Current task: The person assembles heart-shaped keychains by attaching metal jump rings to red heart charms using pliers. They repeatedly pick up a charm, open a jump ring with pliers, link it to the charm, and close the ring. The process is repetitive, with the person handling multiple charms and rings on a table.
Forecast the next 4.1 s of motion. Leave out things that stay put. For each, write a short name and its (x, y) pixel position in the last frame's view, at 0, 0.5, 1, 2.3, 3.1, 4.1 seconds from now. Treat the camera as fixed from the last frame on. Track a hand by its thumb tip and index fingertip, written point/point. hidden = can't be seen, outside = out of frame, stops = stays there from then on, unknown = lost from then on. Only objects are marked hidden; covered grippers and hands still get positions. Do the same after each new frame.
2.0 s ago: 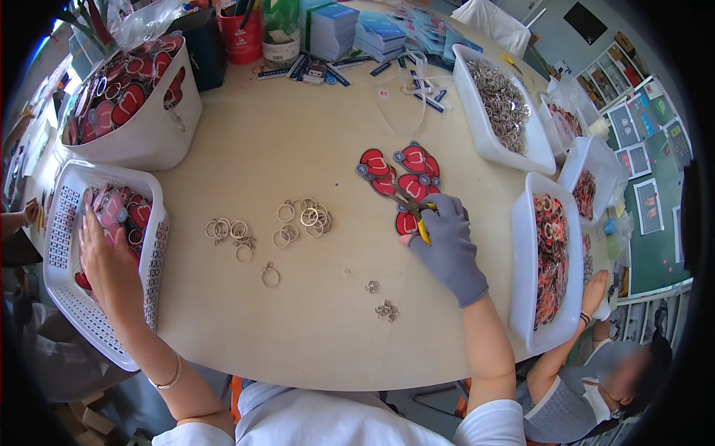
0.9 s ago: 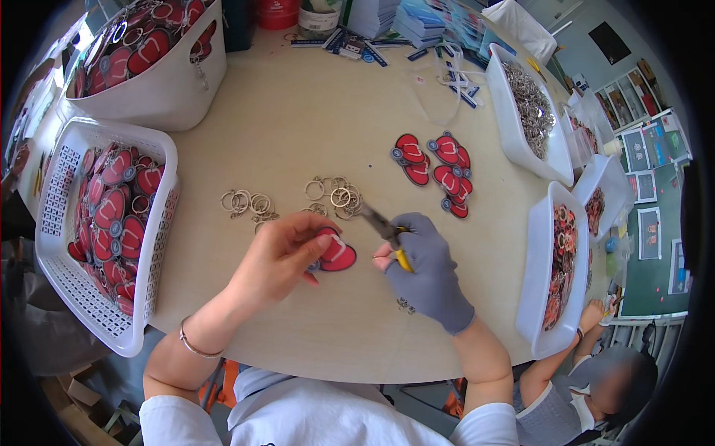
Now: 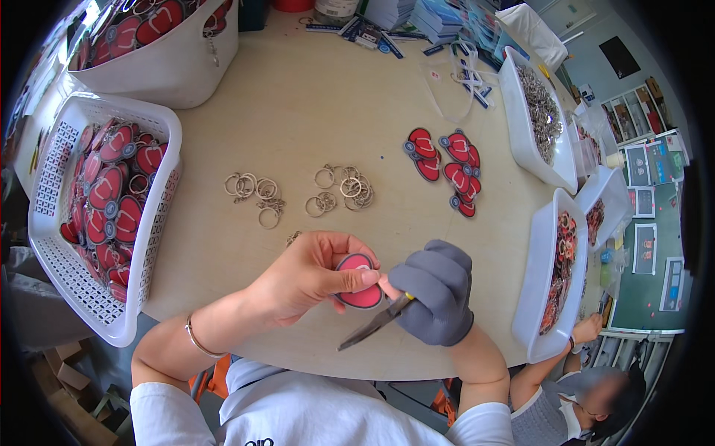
yellow-handled pliers: (387, 316) (413, 267) (415, 272) (432, 198) (440, 209) (468, 233)
red heart-shaped charm: (357, 281) (364, 295) (360, 292) (339, 267) stops
metal key ring with chain: (351, 187) (351, 187) (351, 187) (386, 248) (387, 259) (412, 278)
small metal jump ring: (379, 277) (379, 293) (377, 285) (370, 256) (378, 262) (373, 263)
left hand: (377, 271)/(373, 272) (372, 298)/(370, 290) (356, 287)/(367, 278) (358, 267)/(354, 259) (365, 273)/(359, 265) (358, 270)/(358, 261)
right hand: (397, 282)/(394, 270) (388, 294)/(391, 284) (380, 292)/(388, 279) (398, 238)/(390, 244) (404, 249)/(392, 251) (425, 277)/(412, 274)

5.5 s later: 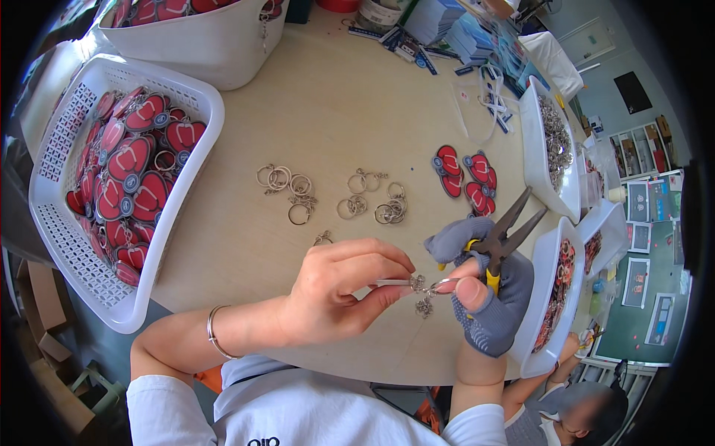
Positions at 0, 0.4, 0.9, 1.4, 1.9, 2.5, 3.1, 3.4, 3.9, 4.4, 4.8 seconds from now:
yellow-handled pliers: (496, 246) (503, 240) (494, 272) (434, 314) (428, 319) (419, 321) (417, 321) (416, 317) (414, 315) (489, 200) (500, 203)
red heart-shaped charm: (387, 283) (391, 289) (381, 284) (388, 291) (379, 291) (370, 291) (370, 295) (365, 287) (366, 285) hidden hidden
small metal jump ring: (412, 282) (415, 284) (410, 279) (398, 301) (390, 304) (384, 303) (383, 309) (381, 300) (379, 296) hidden hidden
left hand: (400, 291)/(402, 282) (403, 295)/(404, 287) (394, 286)/(401, 276) (379, 291)/(397, 291) (374, 293)/(388, 294) (365, 293)/(379, 291) (366, 297)/(381, 297) (361, 292)/(377, 291) (358, 283)/(374, 289) (76, 165)/(73, 131) (263, 183)/(253, 97)
right hand: (454, 287)/(440, 282) (463, 278)/(448, 275) (449, 309)/(442, 283) (417, 331)/(445, 319) (415, 331)/(441, 325) (403, 334)/(431, 330) (416, 327)/(429, 321) (405, 330)/(426, 322) (413, 329)/(430, 322) (469, 214)/(485, 212) (476, 208)/(483, 215)

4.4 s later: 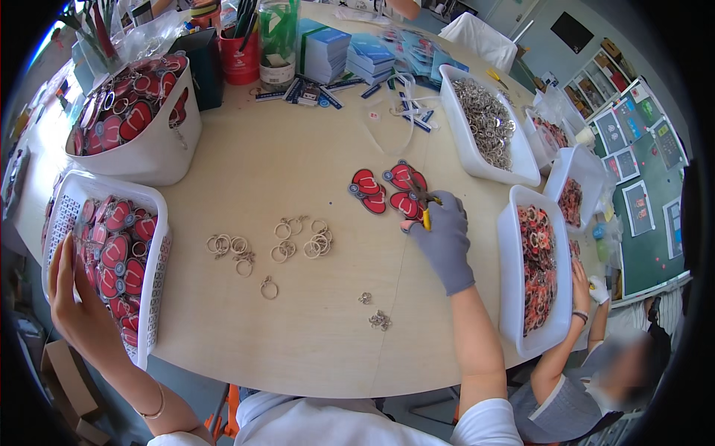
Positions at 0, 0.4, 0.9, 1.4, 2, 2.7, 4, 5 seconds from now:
yellow-handled pliers: (421, 201) (426, 201) (369, 274) (386, 246) (373, 269) (361, 264) (352, 269) (362, 260)
red heart-shaped charm: (407, 205) (412, 200) (297, 255) (283, 245) (287, 248) (291, 251) (316, 289) (314, 292)
small metal jump ring: hidden hidden hidden (363, 290) (363, 290) hidden (336, 289) (341, 295)
left hand: (77, 263)/(69, 240) (195, 252)/(165, 199) (294, 252)/(299, 252) (280, 240)/(284, 241) (284, 244)/(288, 245) (288, 247)/(291, 244) (328, 288)/(322, 283) (334, 299)/(322, 287)
right hand: (406, 221)/(422, 213) (404, 214)/(414, 218) (373, 293)/(377, 286) (380, 273)/(383, 265) (376, 289)/(377, 281) (365, 283)/(370, 277) (341, 289)/(351, 277) (348, 288)/(351, 285)

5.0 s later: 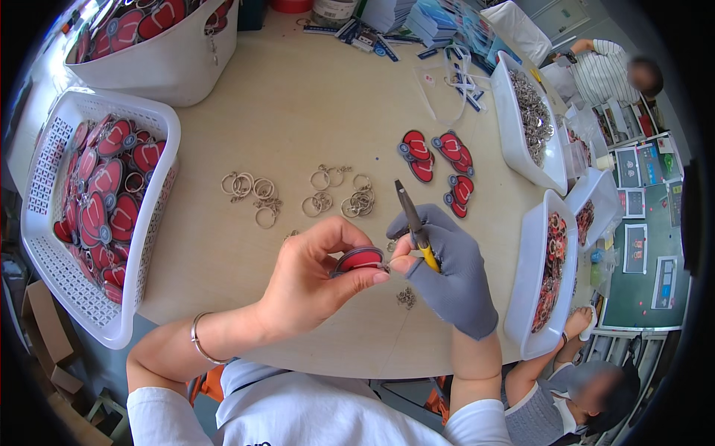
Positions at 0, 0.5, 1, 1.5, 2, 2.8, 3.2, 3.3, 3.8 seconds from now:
yellow-handled pliers: (419, 233) (411, 242) (373, 160) (414, 174) (429, 187) (447, 203) (445, 199) (434, 198) (427, 316)
red heart-shaped charm: (359, 261) (364, 271) (330, 229) (341, 244) (343, 270) (343, 297) (340, 299) stops
metal key ring with chain: (362, 183) (362, 183) (363, 187) (382, 209) (387, 241) (389, 262) (389, 255) (390, 255) (345, 253)
small metal jump ring: (385, 268) (381, 262) (349, 222) (365, 241) (374, 264) (372, 288) (369, 295) (366, 297) (360, 300)
left hand: (382, 272)/(369, 256) (366, 269)/(366, 266) (330, 228)/(329, 226) (353, 249)/(346, 241) (362, 270)/(350, 269) (354, 284)/(358, 286) (361, 290)/(355, 292) (359, 292)/(354, 293) (339, 306)/(346, 302)
right hand: (397, 261)/(401, 259) (386, 267)/(392, 262) (373, 181)/(390, 179) (392, 201)/(398, 206) (398, 232)/(406, 226) (401, 253)/(409, 246) (403, 248)/(410, 238) (398, 245)/(404, 236) (411, 333)/(440, 329)

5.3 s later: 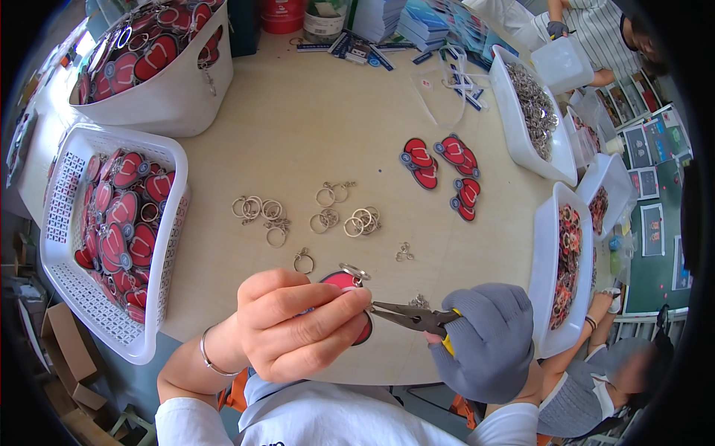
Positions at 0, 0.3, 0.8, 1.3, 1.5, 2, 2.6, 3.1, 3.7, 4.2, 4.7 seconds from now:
yellow-handled pliers: (428, 321) (425, 322) (420, 327) (420, 331) (418, 332) (413, 337) (414, 338) (407, 338) (404, 336) (407, 332) (409, 328)
red heart-shaped charm: (349, 310) (348, 311) (348, 321) (347, 328) (348, 329) (349, 329) (344, 328) (344, 328) (346, 332) (342, 325) (345, 325)
metal key ring with chain: (355, 272) (356, 274) (372, 278) (347, 279) (348, 278) (353, 281) (349, 276) (346, 279) (355, 286) (343, 275) (339, 277)
small metal jump ring: (370, 307) (368, 307) (380, 317) (371, 325) (371, 324) (371, 331) (365, 330) (363, 331) (369, 333) (360, 327) (366, 322)
left hand: (350, 317)/(351, 318) (350, 317)/(352, 316) (352, 314)/(362, 301) (345, 311)/(358, 309) (346, 312)/(356, 308) (351, 314)/(361, 312) (336, 302)/(354, 311) (340, 306)/(355, 313) (345, 309)/(356, 311) (344, 301)/(353, 304) (342, 304)/(357, 306)
right hand: (437, 339)/(451, 326) (431, 343)/(443, 325) (409, 337)/(421, 326) (395, 349)/(421, 341) (397, 350)/(424, 343) (397, 348)/(417, 343) (390, 351)/(418, 344) (396, 349)/(415, 340) (387, 348)/(399, 338) (402, 341)/(415, 328) (394, 339)/(411, 333)

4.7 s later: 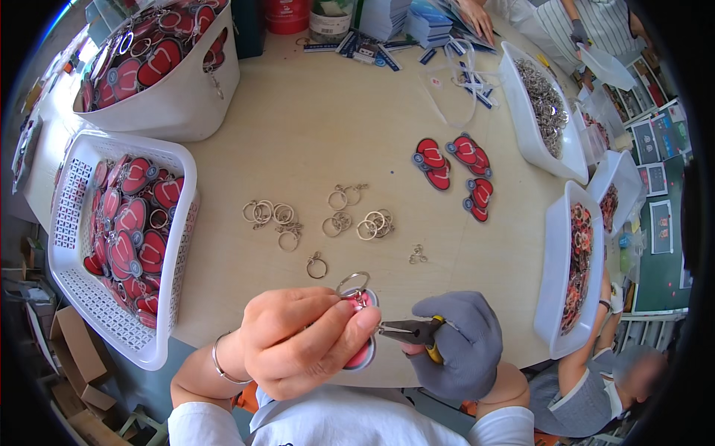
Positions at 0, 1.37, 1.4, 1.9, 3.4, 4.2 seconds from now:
yellow-handled pliers: (422, 332) (404, 329) (404, 329) (408, 336) (405, 325) (392, 342)
red heart-shaped charm: (359, 332) (343, 323) (342, 324) (336, 330) (337, 339) (326, 337)
metal key ring with chain: (353, 284) (329, 278) (329, 279) (324, 283) (346, 296) (319, 289)
small metal jump ring: (380, 328) (361, 322) (361, 323) (356, 333) (357, 335) (341, 336)
left hand: (356, 310)/(372, 313) (342, 308)/(361, 312) (342, 310)/(360, 312) (339, 318)/(351, 319) (336, 321)/(351, 311) (320, 313)/(339, 316)
right hand: (407, 343)/(424, 337) (405, 345)/(412, 332) (404, 344)/(412, 331) (409, 344)/(420, 328) (401, 330)/(416, 322) (396, 351)/(407, 344)

